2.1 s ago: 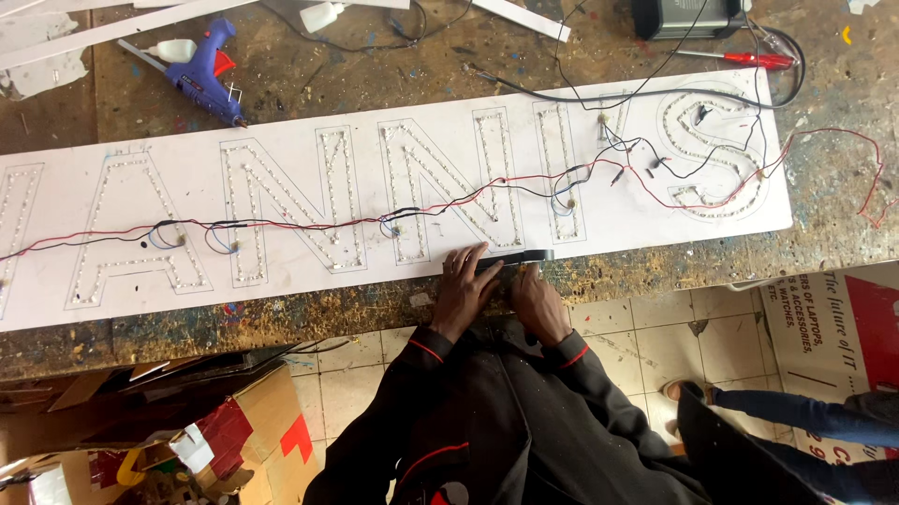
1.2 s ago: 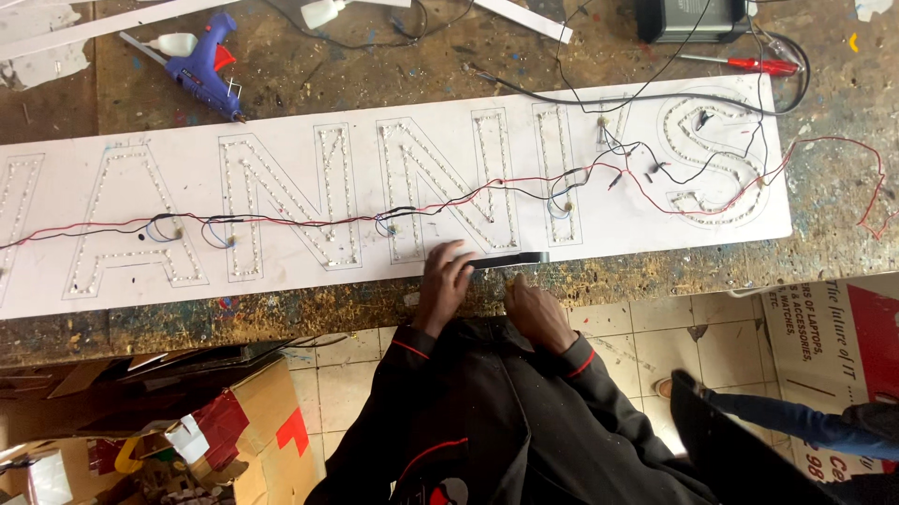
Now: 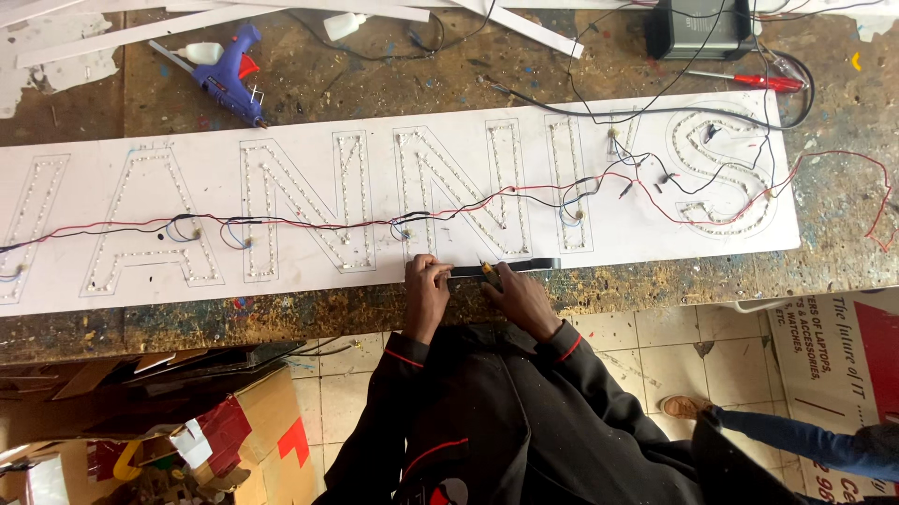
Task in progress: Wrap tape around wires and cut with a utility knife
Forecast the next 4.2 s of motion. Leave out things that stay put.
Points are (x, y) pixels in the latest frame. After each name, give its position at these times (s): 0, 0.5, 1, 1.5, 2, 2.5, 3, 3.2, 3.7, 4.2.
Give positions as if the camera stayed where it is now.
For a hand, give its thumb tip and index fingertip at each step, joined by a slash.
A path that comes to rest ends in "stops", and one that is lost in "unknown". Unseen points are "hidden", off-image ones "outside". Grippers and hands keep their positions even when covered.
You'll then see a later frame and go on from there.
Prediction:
yellow utility knife: (489, 271) (485, 271) (481, 260) (456, 239) (472, 244) stops
short piece of black tape: hidden hidden hidden (513, 265) (541, 240) (661, 219) (693, 200) (689, 188) (680, 173) (683, 152)
red and black wires: (607, 174) (607, 174) (607, 174) (607, 174) (607, 174) (607, 174) (607, 174) (607, 174) (626, 171) (627, 167)
left hand: (443, 271)/(450, 270) (443, 274)/(448, 275) (453, 269)/(448, 270) (464, 272)/(464, 274) (539, 238)/(532, 246) (676, 216)/(674, 218) (711, 187)/(706, 192) (702, 176)/(695, 177) (647, 163)/(648, 156) (648, 157)/(650, 157)
right hand: (482, 287)/(496, 277) (478, 287)/(494, 279) (477, 277)/(488, 263) (466, 249)/(462, 231) (554, 204)/(531, 213) (663, 223)/(654, 229) (708, 180)/(684, 198) (690, 190)/(685, 201) (683, 174)/(673, 177) (692, 150)/(682, 159)

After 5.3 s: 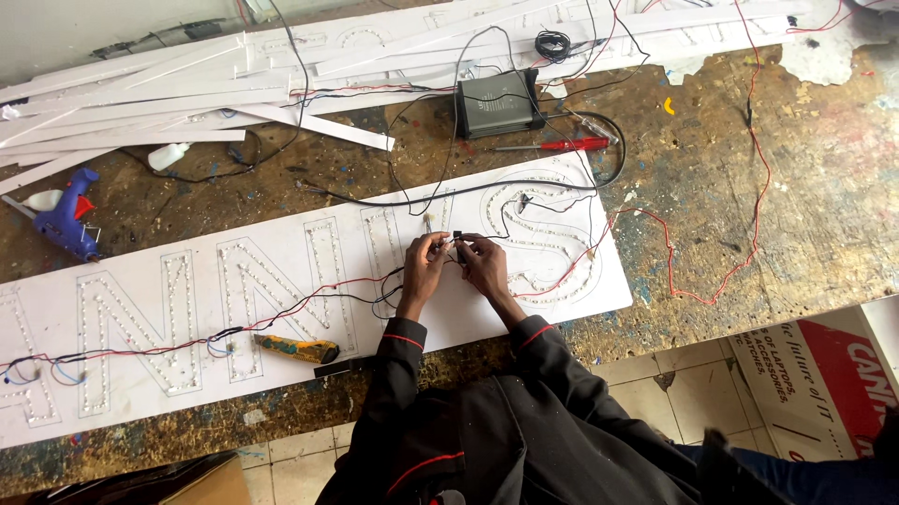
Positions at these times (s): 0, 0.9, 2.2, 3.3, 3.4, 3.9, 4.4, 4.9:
short piece of black tape: (458, 237) (457, 238) (456, 249) (458, 260) (460, 256) (457, 240) (460, 233) (458, 246)
right hand: (458, 240)/(458, 239) (457, 243)/(458, 242) (456, 248)/(458, 242) (474, 248)/(470, 236) (475, 256)/(463, 238) (458, 236)/(455, 232) (456, 231)/(461, 220) (479, 246)/(462, 242)

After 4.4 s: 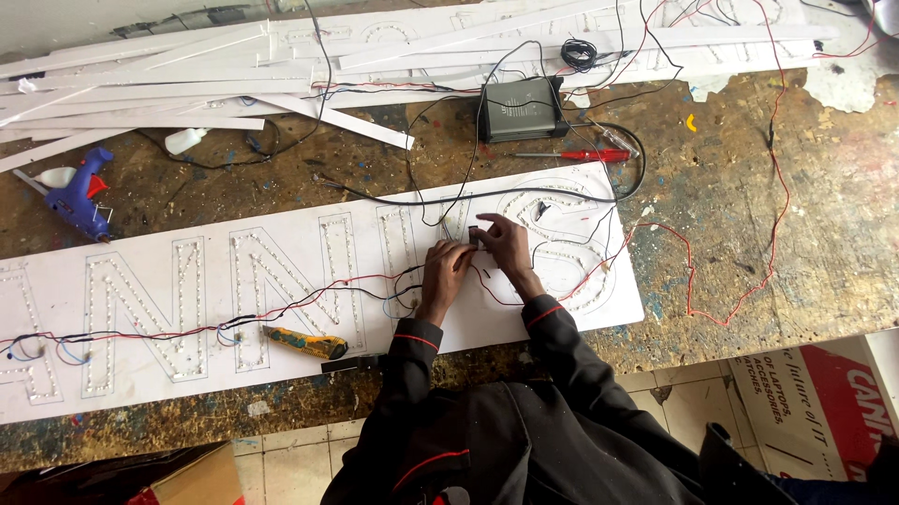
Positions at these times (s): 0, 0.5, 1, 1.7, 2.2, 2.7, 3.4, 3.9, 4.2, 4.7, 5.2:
right hand: (470, 233)/(475, 223) (493, 249)/(476, 245) (473, 259)/(475, 253) (476, 251)/(475, 247) (475, 240)/(481, 242) (482, 233)/(483, 237) (489, 248)/(481, 242) (478, 237)/(476, 240) (480, 227)/(478, 233) (478, 230)/(481, 231) (495, 251)/(483, 239)

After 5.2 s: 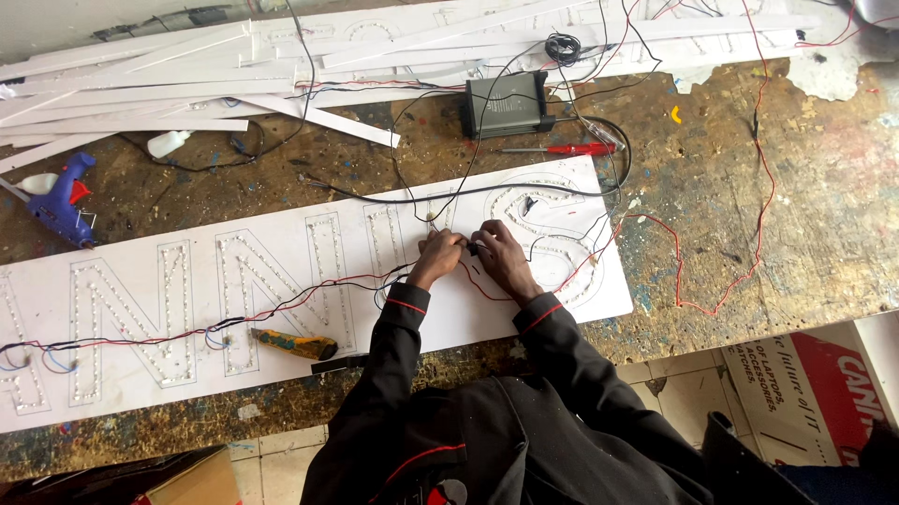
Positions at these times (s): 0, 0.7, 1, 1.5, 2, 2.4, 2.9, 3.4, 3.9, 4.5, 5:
red and black wires: (465, 250) (460, 247) (461, 246) (463, 250) (463, 250) (462, 246) (461, 246) (462, 249) (463, 247) (435, 269) (428, 257)
left hand: (466, 241)/(468, 243) (467, 242)/(467, 243) (470, 242)/(462, 234) (470, 241)/(470, 242) (468, 236)/(468, 240) (469, 242)/(468, 242) (465, 236)/(466, 247) (465, 238)/(465, 241) (465, 242)/(462, 244) (433, 276)/(431, 260) (341, 357)/(346, 353)
right hand: (485, 248)/(472, 236) (467, 232)/(470, 235) (471, 235)/(475, 223) (485, 242)/(479, 227) (475, 251)/(469, 239) (469, 234)/(471, 238) (469, 247)/(467, 238) (463, 246)/(469, 253) (470, 248)/(467, 252) (435, 280)/(432, 266) (349, 374)/(355, 364)

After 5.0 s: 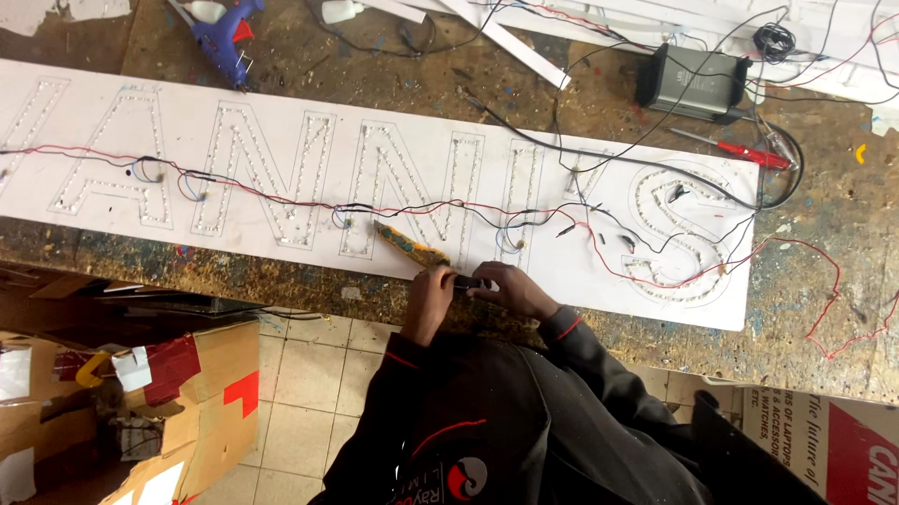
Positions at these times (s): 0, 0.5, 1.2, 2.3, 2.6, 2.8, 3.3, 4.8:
small roll of black tape: (478, 283) (473, 283) (503, 279) (518, 290) (548, 297) (551, 295) (562, 298) (563, 298)
left hand: (452, 273)/(454, 272) (454, 278)/(449, 285) (476, 271)/(479, 278) (460, 269)/(459, 269) (453, 265)/(450, 264) (453, 269)/(449, 268) (475, 283)/(474, 279) (479, 287)/(478, 282)
right hand: (468, 290)/(472, 283) (470, 283)/(473, 289) (515, 284)/(510, 292) (520, 295)/(526, 311) (552, 297)/(569, 319) (560, 296)/(572, 314) (572, 300)/(597, 312) (570, 297)/(589, 305)

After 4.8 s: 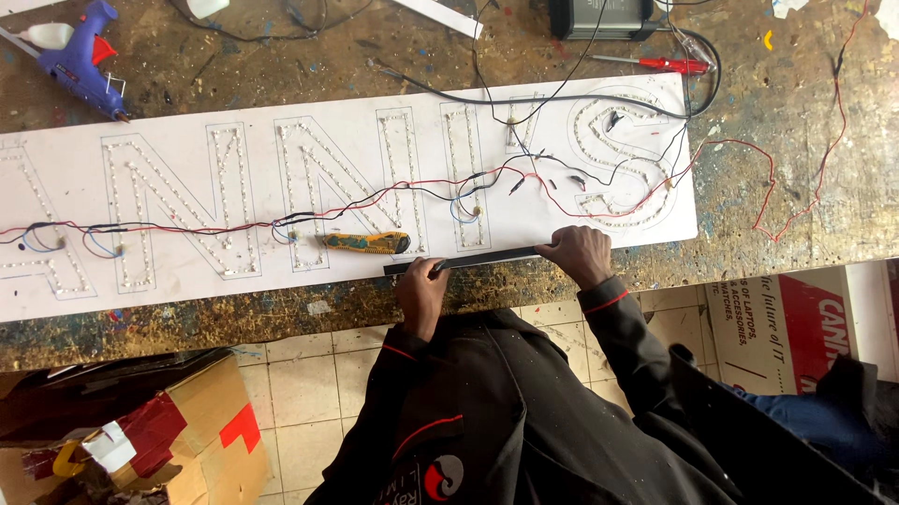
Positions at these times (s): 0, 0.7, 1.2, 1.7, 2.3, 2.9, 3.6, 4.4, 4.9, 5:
small roll of black tape: (528, 252) (534, 248) (531, 253) (531, 253) (532, 255) (557, 252) stops
left hand: (444, 264)/(442, 259) (449, 260)/(446, 256) (447, 265)/(442, 263) (441, 262)/(423, 252) (512, 310)/(510, 259) (413, 287)/(417, 273) (412, 265)/(418, 263) (415, 265)/(418, 266) (412, 270)/(415, 270) (409, 270)/(411, 267)
right hand: (534, 249)/(553, 252) (540, 246)/(562, 251) (537, 250)/(559, 256) (536, 250)/(560, 255) (535, 249)/(559, 246) (442, 238)/(449, 237) (450, 226)/(446, 228) (444, 231)/(440, 231) stops

